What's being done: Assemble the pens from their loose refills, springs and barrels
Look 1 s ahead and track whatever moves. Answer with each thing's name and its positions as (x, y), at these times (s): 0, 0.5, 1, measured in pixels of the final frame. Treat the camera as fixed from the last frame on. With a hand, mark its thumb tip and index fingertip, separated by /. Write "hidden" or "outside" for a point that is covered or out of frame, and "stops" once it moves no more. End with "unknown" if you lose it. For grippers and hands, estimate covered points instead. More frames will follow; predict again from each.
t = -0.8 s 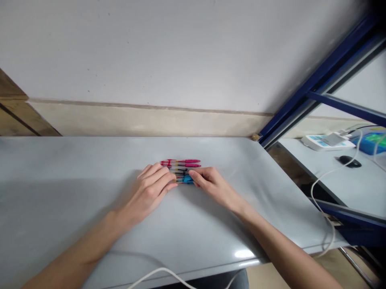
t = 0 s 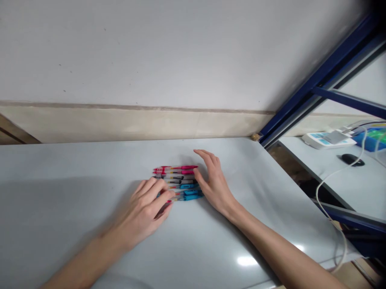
left hand: (169, 200)/(175, 197) (170, 197)/(171, 172) (168, 198)/(172, 173)
right hand: (199, 169)/(195, 151) (175, 197)/(170, 171) (175, 198)/(174, 172)

